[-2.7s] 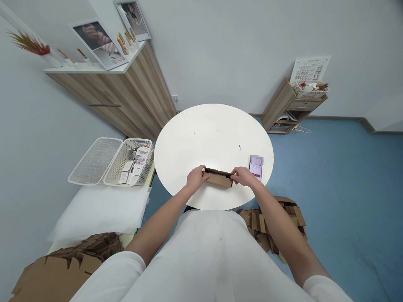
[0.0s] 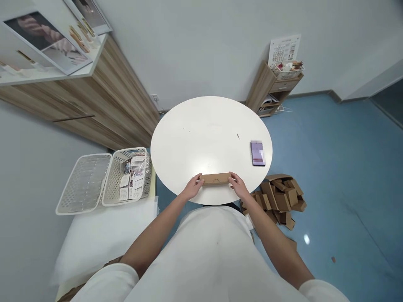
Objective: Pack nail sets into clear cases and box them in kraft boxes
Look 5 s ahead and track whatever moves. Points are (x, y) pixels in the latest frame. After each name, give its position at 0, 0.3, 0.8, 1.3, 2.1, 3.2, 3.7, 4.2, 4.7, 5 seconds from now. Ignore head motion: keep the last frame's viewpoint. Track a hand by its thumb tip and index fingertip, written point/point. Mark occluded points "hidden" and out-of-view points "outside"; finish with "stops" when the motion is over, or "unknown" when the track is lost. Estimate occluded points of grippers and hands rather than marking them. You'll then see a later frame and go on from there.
small brown kraft box: (215, 179) (216, 184) (216, 188) (216, 188) (214, 189) (324, 217) hidden hidden hidden hidden
left hand: (203, 180)/(202, 173) (204, 189)/(203, 178) (205, 198)/(203, 185) (205, 194)/(201, 185) (204, 195)/(203, 185) (310, 214)/(312, 199) (292, 205)/(288, 195) (240, 195)/(233, 189) (202, 212)/(199, 204) (179, 219)/(178, 211)
right hand: (231, 178)/(229, 172) (231, 187)/(231, 178) (228, 199)/(231, 188) (231, 193)/(233, 185) (227, 198)/(228, 187) unknown

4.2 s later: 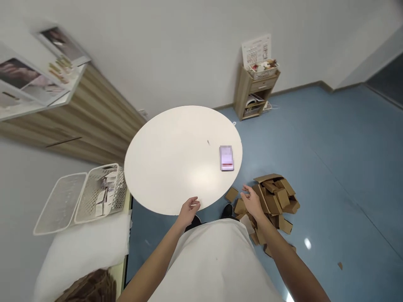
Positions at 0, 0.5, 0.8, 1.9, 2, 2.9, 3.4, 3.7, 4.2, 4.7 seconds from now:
white card of purple press-on nails: hidden hidden hidden hidden hidden (99, 184) (125, 185) (165, 192) (169, 203) (163, 200)
left hand: (199, 204)/(198, 198) (160, 225)/(162, 216) (139, 233)/(142, 225) (100, 203)/(104, 199) (98, 193)/(102, 190) (92, 183)/(97, 180) (114, 184)/(123, 179) (157, 188)/(163, 186) (164, 197)/(169, 195) (154, 208)/(159, 192)
right hand: (242, 193)/(243, 186) (191, 216)/(192, 209) (168, 217)/(170, 211) (125, 194)/(125, 191) (117, 191)/(119, 187) (99, 187)/(100, 181) (127, 191)/(130, 187) (170, 200)/(173, 194) (175, 209)/(181, 191) (164, 208)/(172, 189)

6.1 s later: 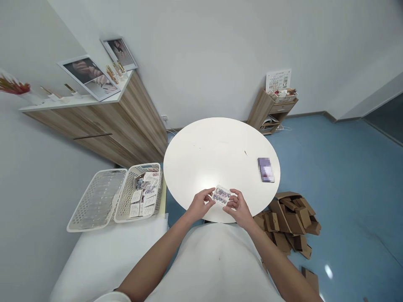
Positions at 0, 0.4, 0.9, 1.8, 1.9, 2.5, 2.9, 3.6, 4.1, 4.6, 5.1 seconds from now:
white card of purple press-on nails: (221, 195) (222, 201) (229, 202) (219, 199) (216, 198) (187, 197) (184, 194) (180, 188) (179, 185) stops
left hand: (215, 202)/(216, 189) (215, 204)/(216, 194) (226, 215)/(225, 190) (218, 208)/(210, 193) (214, 207)/(207, 193) (185, 203)/(182, 194) (183, 201)/(179, 193) (180, 200)/(175, 187) (178, 197)/(173, 185) (184, 212)/(186, 205) (200, 220)/(196, 214)
right hand: (226, 206)/(230, 192) (233, 202)/(234, 200) (238, 197)/(234, 195) (226, 204)/(221, 188) (222, 204)/(217, 189) (192, 202)/(190, 189) (188, 201)/(187, 186) (179, 198)/(186, 185) (179, 196)/(184, 182) (192, 210)/(192, 202) (207, 216)/(203, 212)

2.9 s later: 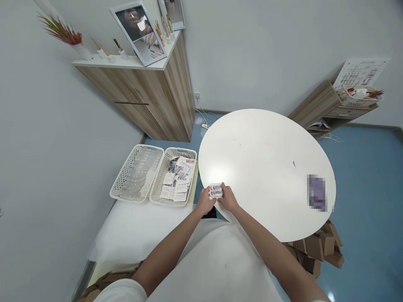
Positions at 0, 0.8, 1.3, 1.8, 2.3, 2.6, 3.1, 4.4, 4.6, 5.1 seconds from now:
white card of purple press-on nails: (216, 190) (213, 183) (212, 180) stops
left hand: (215, 199)/(211, 187) (211, 195)/(206, 180) (210, 192)/(206, 177) (217, 211)/(218, 203) (236, 230)/(228, 218) (236, 257)/(224, 239) (188, 275)/(182, 252) (145, 168)/(151, 169) (143, 169)/(152, 170) (139, 177)/(135, 177)
right hand: (219, 199)/(220, 183) (213, 196)/(220, 181) (213, 193)/(218, 178) (226, 213)/(225, 202) (242, 226)/(236, 218) (244, 233)/(237, 225) (202, 242)/(196, 228) (150, 172)/(150, 171) (149, 175)/(148, 174) (146, 178)/(144, 174)

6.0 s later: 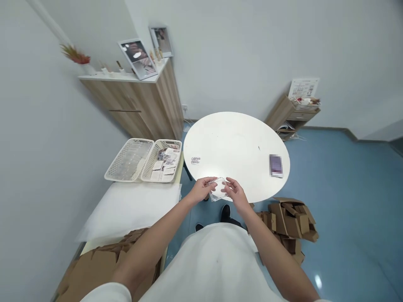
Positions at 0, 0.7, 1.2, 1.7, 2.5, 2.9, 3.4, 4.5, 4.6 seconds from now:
clear hinged plastic case: (219, 189) (252, 172) (252, 168) (254, 168) (259, 170) (259, 171) (257, 172) (240, 180) (239, 178)
left hand: (217, 184)/(218, 178) (252, 175)/(249, 172) (247, 165)/(247, 167) (251, 180)/(243, 160) (257, 180)/(251, 163) (259, 181)/(253, 164) (257, 182)/(251, 165) (234, 191)/(233, 186) (234, 189)/(232, 184)
right hand: (226, 188)/(226, 181) (251, 177)/(251, 173) (259, 170)/(257, 170) (260, 169)/(259, 171) (261, 180)/(259, 166) (260, 182)/(258, 168) (257, 181)/(257, 169) (247, 172)/(241, 176) (247, 173)/(241, 175)

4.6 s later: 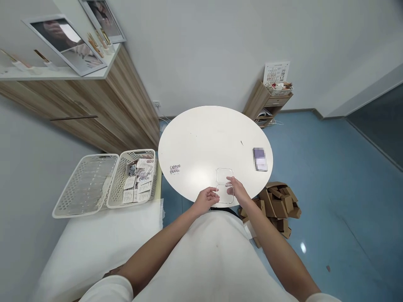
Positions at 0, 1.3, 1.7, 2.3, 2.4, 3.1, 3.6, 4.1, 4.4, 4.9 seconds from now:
white card of purple press-on nails: (174, 169) (174, 169) (174, 169) (174, 169) (174, 169) (176, 170) (175, 170) (175, 170) (175, 169) (193, 178)
clear hinged plastic case: (225, 185) (223, 170) stops
left hand: (220, 199)/(218, 192) (219, 184)/(215, 177) (219, 190)/(215, 182) (180, 184)/(179, 180) (175, 182)/(173, 176) (173, 177)/(173, 166) (174, 177)/(174, 165) (174, 177)/(174, 165) (174, 176)/(174, 165) (188, 185)/(188, 170)
right hand: (233, 178)/(227, 180) (228, 183)/(227, 177) (230, 186)/(229, 177) (211, 179)/(212, 170) (202, 182)/(202, 173) (182, 176)/(182, 165) (182, 175)/(180, 167) (183, 174)/(178, 169) (182, 175)/(177, 166) (193, 185)/(195, 170)

